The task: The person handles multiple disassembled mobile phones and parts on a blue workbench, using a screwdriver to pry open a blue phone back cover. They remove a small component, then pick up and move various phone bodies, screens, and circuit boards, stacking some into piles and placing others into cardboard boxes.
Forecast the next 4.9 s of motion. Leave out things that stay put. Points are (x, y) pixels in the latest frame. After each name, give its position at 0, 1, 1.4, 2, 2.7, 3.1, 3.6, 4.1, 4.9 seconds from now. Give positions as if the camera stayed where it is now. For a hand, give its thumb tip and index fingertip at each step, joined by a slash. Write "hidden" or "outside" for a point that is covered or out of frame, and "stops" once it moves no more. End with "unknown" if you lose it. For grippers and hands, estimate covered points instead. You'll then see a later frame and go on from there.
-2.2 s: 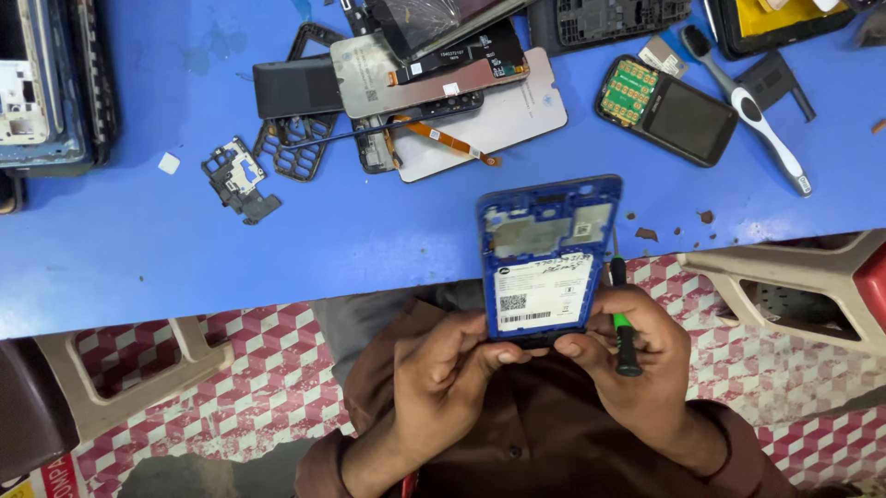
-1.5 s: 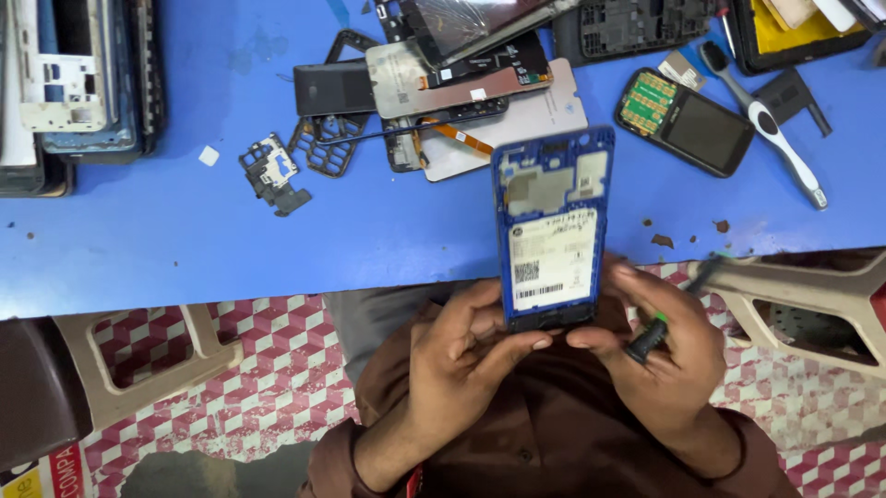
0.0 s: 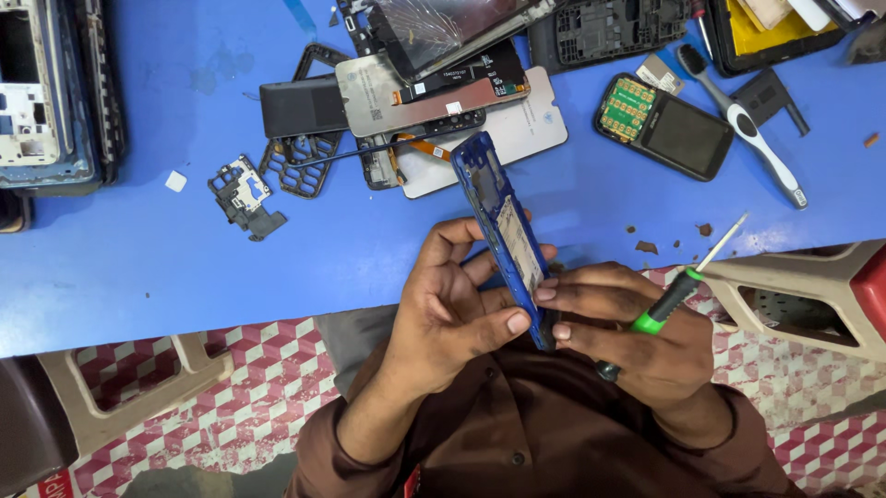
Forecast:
blue phone frame with white label: (507, 242) (493, 244) (492, 246) (481, 238) (457, 254) (458, 289) (455, 289) (453, 284) (439, 335)
green and black screwdriver: (664, 304) (677, 307) (676, 318) (708, 217) (720, 215) (692, 236) (660, 231) (669, 231) (679, 324)
narrow black speaker cover: (545, 326) (550, 321) (547, 324) (597, 281) (589, 271) (586, 247) (565, 257) (550, 267) (544, 318)
left hand: (524, 315)/(499, 231) (519, 321)/(488, 224) (513, 325)/(489, 227) (522, 313)/(477, 197) (510, 314)/(446, 188) (518, 332)/(455, 229) (517, 331)/(457, 222) (517, 326)/(455, 220) (505, 374)/(444, 278)
right hand: (558, 349)/(561, 324) (552, 350)/(570, 321) (548, 360)/(568, 334) (615, 274)/(653, 244) (613, 276)/(637, 252) (617, 276)/(632, 272) (593, 279)/(606, 279) (574, 296)/(580, 284) (546, 377)/(558, 332)

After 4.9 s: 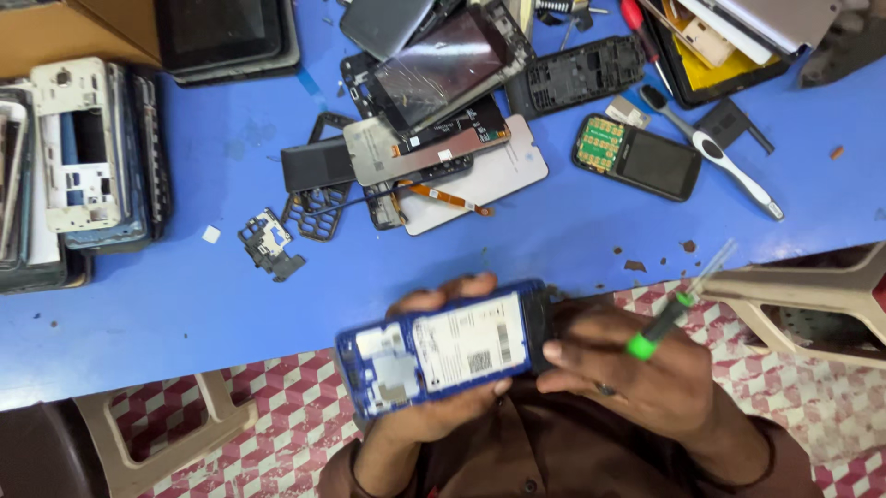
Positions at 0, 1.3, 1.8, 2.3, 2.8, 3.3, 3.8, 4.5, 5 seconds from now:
blue phone frame with white label: (443, 350) (449, 375) (461, 343) (469, 349) (458, 340) (460, 385) (499, 399) (476, 367) (396, 363)
green and black screwdriver: (660, 325) (668, 346) (680, 329) (677, 339) (674, 330) (678, 402) (695, 416) (684, 326) (624, 246)
narrow black speaker cover: (539, 329) (547, 346) (560, 327) (564, 327) (550, 323) (550, 336) (560, 336) (570, 336) (544, 262)
left hand: (507, 383)/(444, 297) (514, 410)/(465, 321) (520, 383)/(476, 284) (527, 383)/(492, 302) (514, 379)/(471, 296) (494, 402)/(459, 350) (491, 411)/(491, 411) (513, 413)/(470, 332) (448, 403)/(393, 310)
right hand: (546, 386)/(551, 340) (553, 398)/(555, 351) (559, 380)/(560, 325) (570, 365)/(555, 334) (555, 381)/(554, 331) (575, 386)/(564, 348) (570, 382)/(567, 365) (587, 390)/(574, 348) (534, 307)/(540, 263)

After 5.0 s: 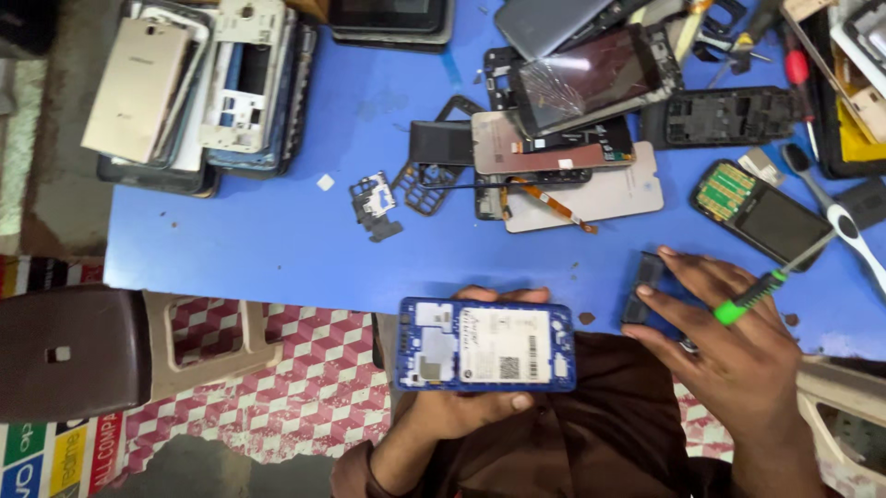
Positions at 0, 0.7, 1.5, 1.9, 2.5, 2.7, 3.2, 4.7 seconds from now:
blue phone frame with white label: (486, 346) (536, 322) (639, 271) (634, 273) (635, 275) (644, 275) (581, 363) (566, 360)
green and black screwdriver: (750, 296) (860, 327) (770, 269) (764, 272) (764, 267) (781, 267) (697, 306) (692, 320)
black and silver motherboard cover: (375, 206) (375, 206) (375, 206) (384, 242) (397, 293) (406, 289) (508, 343) (541, 316)
left hand: (529, 398)/(496, 295) (549, 380)/(563, 323) (410, 293)/(361, 230) (399, 327)/(385, 274) (351, 313)/(344, 306) (362, 305)/(356, 300) (518, 324)/(495, 293) (535, 348)/(511, 302)
right hand: (628, 331)/(650, 290) (694, 345)/(729, 299) (671, 296)/(692, 293) (668, 293)/(686, 287) (674, 293)/(692, 282) (680, 294)/(698, 282) (625, 366)/(627, 346) (611, 377)/(612, 362)

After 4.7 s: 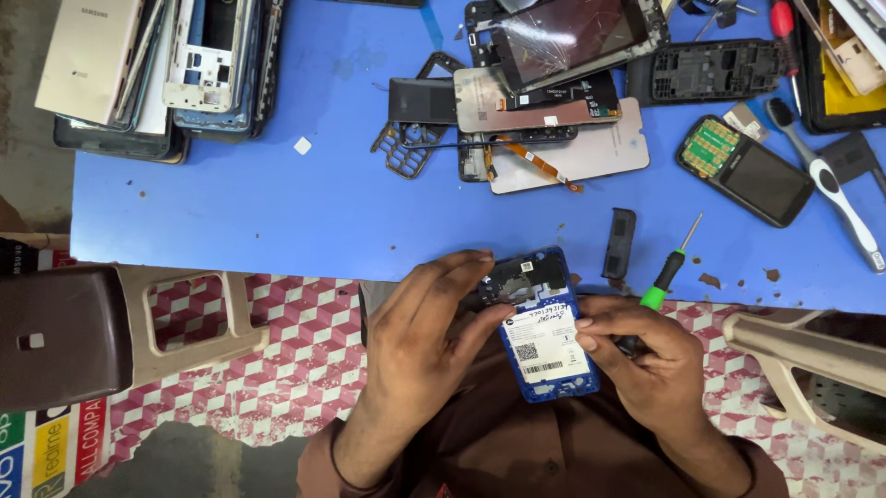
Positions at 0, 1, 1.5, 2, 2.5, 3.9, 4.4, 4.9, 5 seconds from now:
blue phone frame with white label: (541, 326) (546, 330) (546, 322) (545, 317) (546, 318) (555, 324) (577, 338) (578, 304) (579, 298)
green and black screwdriver: (663, 281) (676, 293) (675, 293) (675, 292) (676, 291) (680, 292) (740, 265) (800, 255) (853, 292)
black and silver motherboard cover: (515, 282) (527, 289) (536, 278) (539, 276) (542, 276) (558, 282) (582, 301) (654, 278) (675, 281)
left hand: (508, 310)/(482, 263) (491, 281)/(493, 264) (504, 270)/(488, 270) (505, 269)/(486, 268) (509, 270)/(493, 270) (522, 281)/(512, 258) (553, 310)/(540, 276) (541, 308)/(540, 290) (540, 306)/(529, 294)
right hand: (585, 341)/(586, 326) (589, 345)/(594, 333) (586, 341)/(593, 329) (583, 338)/(590, 327) (583, 338)/(591, 327) (595, 342)/(602, 325) (600, 312)/(627, 276) (666, 295)/(696, 291) (681, 304)/(711, 301)

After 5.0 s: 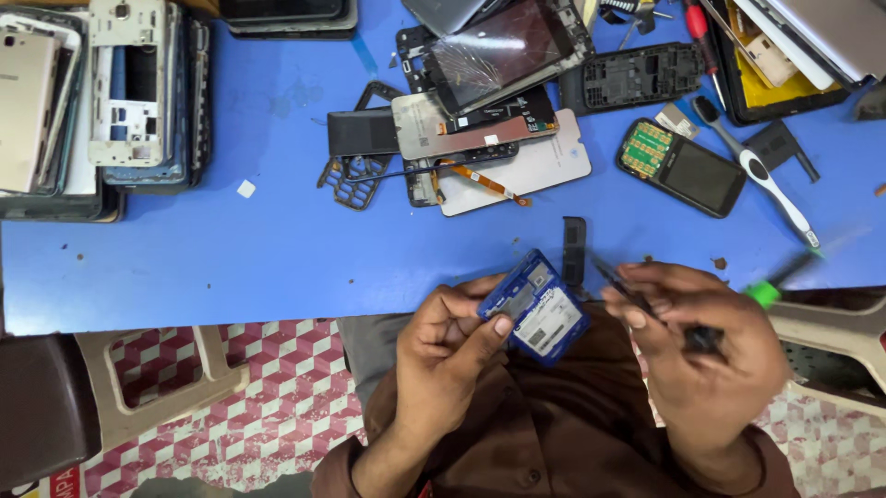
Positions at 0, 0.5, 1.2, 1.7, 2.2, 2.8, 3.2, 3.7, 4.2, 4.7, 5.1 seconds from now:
blue phone frame with white label: (536, 310) (510, 311) (550, 350) (551, 342) (303, 306) (213, 239) (290, 188) stops
green and black screwdriver: (778, 281) (662, 340) (710, 271) (705, 247) (827, 218) (758, 179) (731, 189) (794, 157) (848, 160) (832, 159) (829, 153)
black and silver motherboard cover: (620, 285) (525, 295) (545, 298) (553, 300) (648, 247) (604, 209) stops
black phone back housing: (395, 136) (395, 136) (395, 136) (395, 136) (395, 136) (395, 136) (395, 136) (395, 136) (391, 133) (443, 94) (397, 32)
black display panel with silver back: (473, 123) (473, 123) (473, 123) (473, 123) (473, 123) (473, 123) (473, 123) (473, 123) (473, 123) (483, 49) (515, 12)
cracked phone screen assembly: (494, 55) (494, 55) (494, 55) (494, 55) (494, 55) (494, 55) (494, 55) (494, 55) (494, 55) outside outside
left hand: (500, 321)/(488, 312) (519, 350)/(488, 332) (509, 323)/(492, 314) (511, 326)/(494, 312) (207, 305)/(206, 303) (206, 196)/(184, 191) (237, 176)/(203, 162) (363, 181)/(353, 124) (366, 144)/(351, 118) (357, 93)/(337, 79) (359, 82)/(331, 75)
right hand: (628, 308)/(655, 302) (528, 356)/(541, 323) (578, 309)/(593, 293) (596, 297)/(607, 296) (689, 247)/(702, 239) (659, 174)/(660, 169) (655, 180)/(655, 177) (663, 149)/(675, 145) (703, 147)/(721, 140) (702, 149)/(713, 145) (702, 152)/(711, 148)

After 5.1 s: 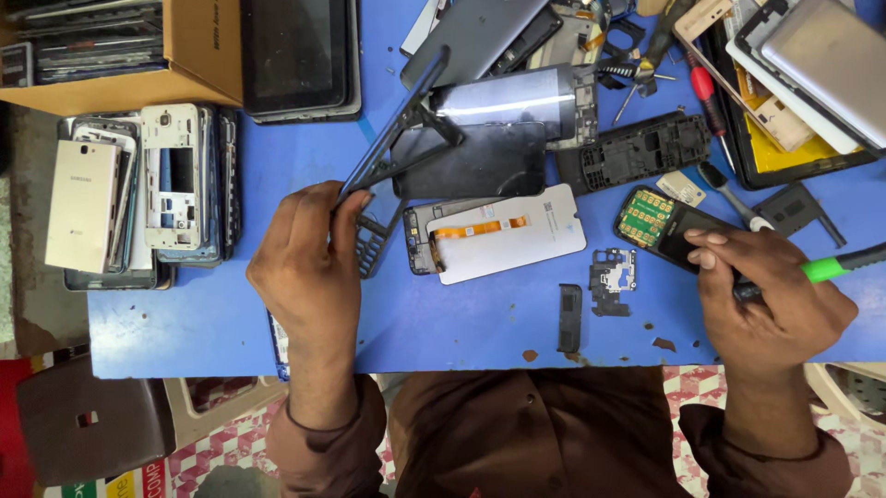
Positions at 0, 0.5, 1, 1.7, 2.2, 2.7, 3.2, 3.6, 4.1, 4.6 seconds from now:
green and black screwdriver: (842, 264) (846, 255) (854, 246) (807, 264) (700, 285) (652, 280) (648, 276) stops
black phone back housing: (399, 127) (429, 175) (468, 237) (543, 279) (536, 288) stops
black display panel with silver back: (468, 162) (468, 162) (468, 162) (468, 162) (468, 162) (475, 198) (494, 150) (527, 127) (526, 133) (480, 141)
cracked phone screen assembly: (509, 107) (509, 107) (509, 107) (509, 107) (509, 107) (509, 107) (509, 107) (509, 107) (553, 115) (519, 142)
left hand: (360, 191)/(334, 189) (380, 240)/(358, 205) (428, 270)/(414, 251) (488, 326)/(489, 317) (505, 348)/(488, 319) (438, 244)/(408, 169) (451, 205)/(409, 125) (483, 199)/(460, 108) (475, 201)/(453, 113) (438, 202)/(405, 142)
right hand: (707, 244)/(717, 241) (705, 239)/(718, 234) (700, 242)/(714, 237) (639, 279)/(676, 251) (586, 327)/(602, 282) (572, 318)/(581, 286) stops

